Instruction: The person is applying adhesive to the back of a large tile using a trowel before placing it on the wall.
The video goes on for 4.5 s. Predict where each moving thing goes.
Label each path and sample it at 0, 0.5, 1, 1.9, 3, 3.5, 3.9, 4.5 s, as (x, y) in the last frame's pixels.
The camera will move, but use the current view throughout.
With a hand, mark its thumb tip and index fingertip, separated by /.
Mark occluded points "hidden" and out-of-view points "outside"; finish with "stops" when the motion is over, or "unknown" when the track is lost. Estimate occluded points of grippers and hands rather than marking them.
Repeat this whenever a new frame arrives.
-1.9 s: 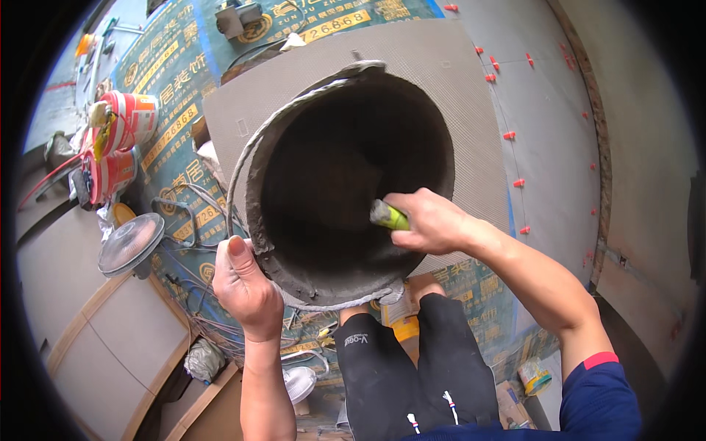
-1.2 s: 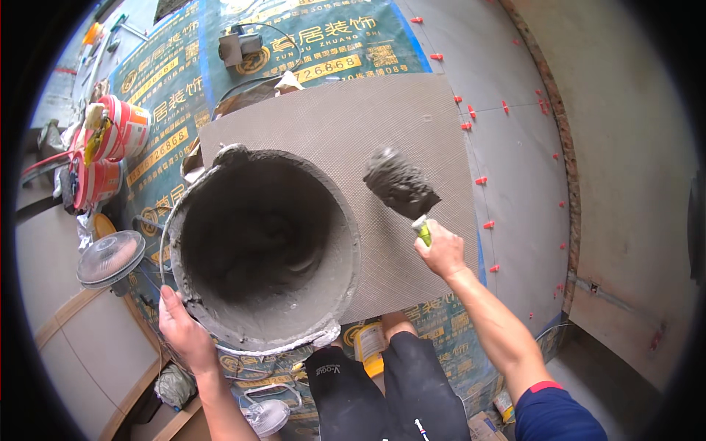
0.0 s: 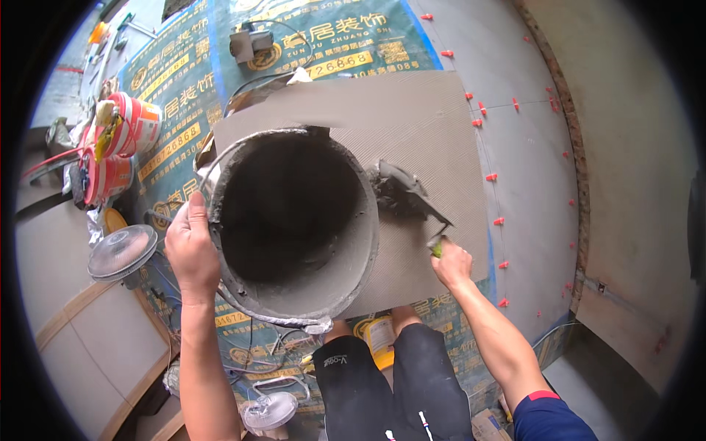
gray mortar bucket: (293, 226) (306, 228) (310, 237) (295, 246) (269, 238) (276, 235) (288, 242) (291, 246)
green-handled trowel: (425, 211) (417, 216) (385, 240) (326, 283) (405, 204) (451, 228) (383, 223) (348, 248)
left hand: (196, 193)/(208, 214) (227, 173)/(229, 192) (258, 170)/(251, 197) (234, 234)/(236, 253) (156, 239)/(175, 226) (174, 227)/(190, 246) (203, 221)/(217, 238) (242, 237)/(246, 256)
right hand: (434, 253)/(439, 244) (431, 256)/(433, 247) (355, 221)/(352, 218) (339, 302)/(342, 298) (417, 252)/(423, 238) (439, 268)/(446, 257) (411, 278)/(411, 258) (365, 259)/(369, 253)

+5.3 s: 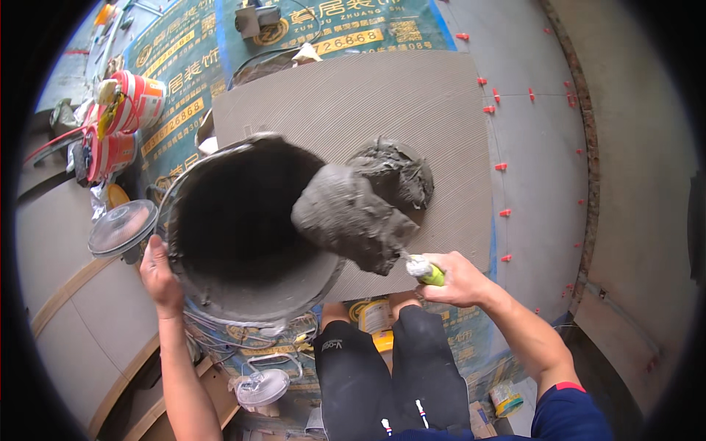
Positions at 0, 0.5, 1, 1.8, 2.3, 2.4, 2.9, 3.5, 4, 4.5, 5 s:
gray mortar bucket: (254, 228) (228, 233) (158, 258) (198, 285) (217, 272) stops
green-handled trowel: (370, 232) (414, 194) (422, 210) (432, 220) (411, 203) (393, 193) (338, 188) (319, 191) (328, 204) (330, 213) (365, 217)
left hand: (152, 239)/(168, 244) (147, 242)/(163, 252) (137, 321)/(150, 336) (185, 305)/(185, 312) (205, 305)/(206, 310) (210, 317)/(211, 322) (287, 354)/(285, 355) (277, 338)/(274, 340) (270, 341)/(268, 344) (267, 337)/(267, 341) (264, 334)/(265, 339)
right hand: (423, 289)/(420, 273) (415, 244)/(429, 233) (405, 265)/(418, 258) (416, 271)/(428, 266) (369, 262)/(381, 262) (350, 244)/(366, 238) (336, 237)/(351, 232) (320, 239)/(332, 235) (339, 252)/(347, 250) (345, 254)/(352, 252) (343, 271)/(346, 268)

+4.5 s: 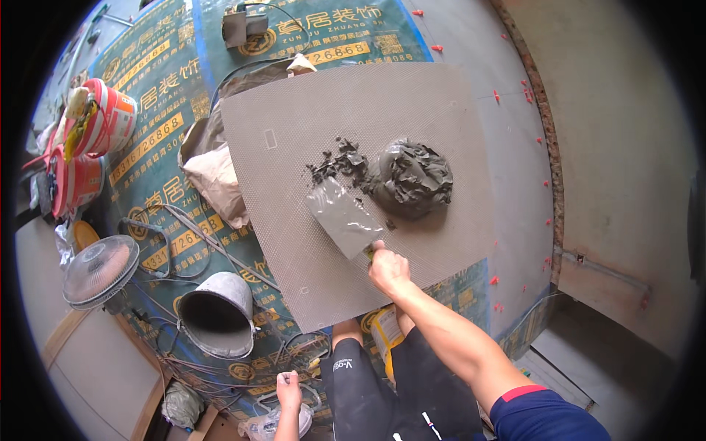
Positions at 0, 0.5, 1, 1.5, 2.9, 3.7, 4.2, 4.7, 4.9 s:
green-handled trowel: (351, 224) (403, 218) (378, 217) (410, 215) (426, 153) (446, 123) (319, 183) (439, 118) (425, 183)
left hand: (293, 371)/(293, 376) (291, 369)/(292, 374) (323, 376)/(324, 381) (373, 360)/(365, 368) (360, 354)/(340, 356) (368, 350)/(347, 353) (372, 351)/(350, 353) (374, 348)/(352, 350) (376, 341)/(358, 346)
right hand: (375, 261)/(379, 259) (393, 274)/(391, 272) (390, 240)/(392, 253) (430, 237)/(427, 247) (435, 164)/(434, 185) (447, 138)/(459, 144) (338, 202)/(352, 199) (453, 136)/(450, 152) (447, 202)/(455, 200)

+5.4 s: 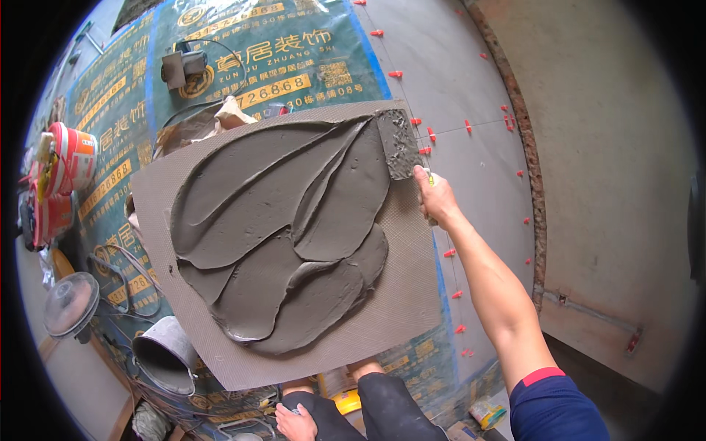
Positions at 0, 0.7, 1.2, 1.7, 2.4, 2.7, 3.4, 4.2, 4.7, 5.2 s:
green-handled trowel: (402, 151) (391, 155) (439, 142) (406, 143) (354, 157) (288, 239) (368, 112) (392, 96) (255, 148) (374, 141)
left hand: (301, 405)/(280, 404) (300, 405)/(278, 401) (302, 404)/(280, 402) (302, 405)/(280, 399) (304, 406)/(283, 405) (304, 407)/(285, 408) (312, 409)/(293, 410) (316, 409)/(300, 412) (316, 410)/(296, 411) (314, 415)/(295, 415)
right hand: (416, 168)/(420, 189) (402, 181)/(411, 184) (438, 164)/(446, 173) (426, 164)/(420, 172) (375, 177)/(368, 188) (314, 265)/(328, 258) (371, 120)/(371, 134) (400, 112)/(413, 117) (277, 158)/(293, 160) (399, 151)/(400, 171)

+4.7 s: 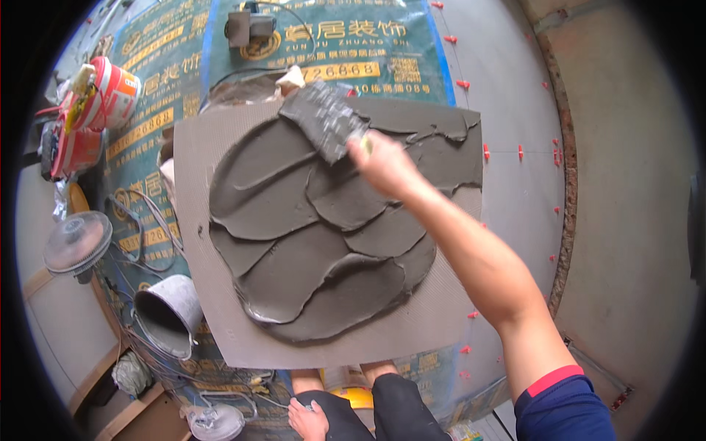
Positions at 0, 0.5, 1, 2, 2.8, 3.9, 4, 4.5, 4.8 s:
green-handled trowel: (329, 125) (447, 148) (234, 223) (294, 328) (274, 323) (331, 94) (392, 86) (248, 153) (210, 119)
left hand: (315, 403)/(294, 400) (311, 407)/(291, 403) (310, 405)/(290, 401) (305, 402)/(285, 399) (303, 402)/(284, 397) (294, 399)/(275, 395) stops
right hand: (352, 140)/(365, 147) (470, 165)/(466, 185) (251, 246)/(268, 247) (320, 356)/(339, 346) (299, 344)/(318, 328) (334, 113)/(359, 117) (398, 102)/(417, 112) (276, 173)/(298, 185) (227, 118)/(250, 136)

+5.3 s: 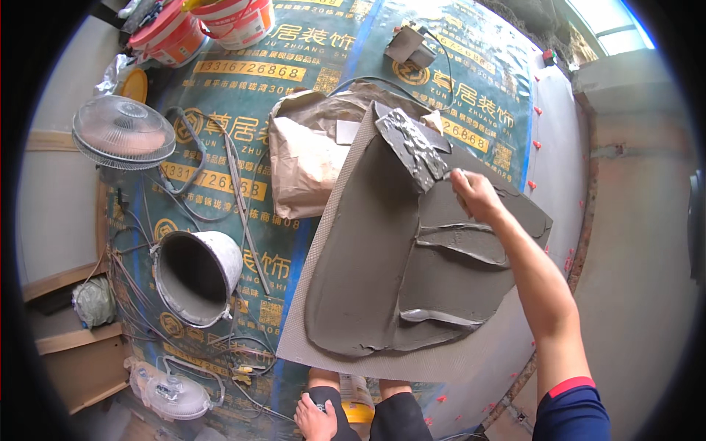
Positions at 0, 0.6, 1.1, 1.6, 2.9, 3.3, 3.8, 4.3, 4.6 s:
green-handled trowel: (418, 154) (388, 193) (362, 266) (348, 327) (371, 290) (339, 337) (322, 350) (309, 362) (375, 328)
left hand: (328, 402)/(306, 394) (332, 405)/(308, 396) (330, 405)/(308, 396) (331, 406)/(307, 399) (338, 416)/(319, 408) (335, 420)/(317, 412) stops
right hand: (453, 172)/(460, 192) (423, 207)/(435, 220) (394, 286)/(413, 284) (376, 347)/(394, 333) (390, 320)/(398, 313) (361, 362)/(381, 351) (345, 378)/(363, 372) (327, 399)/(336, 389) (362, 368)/(374, 363)

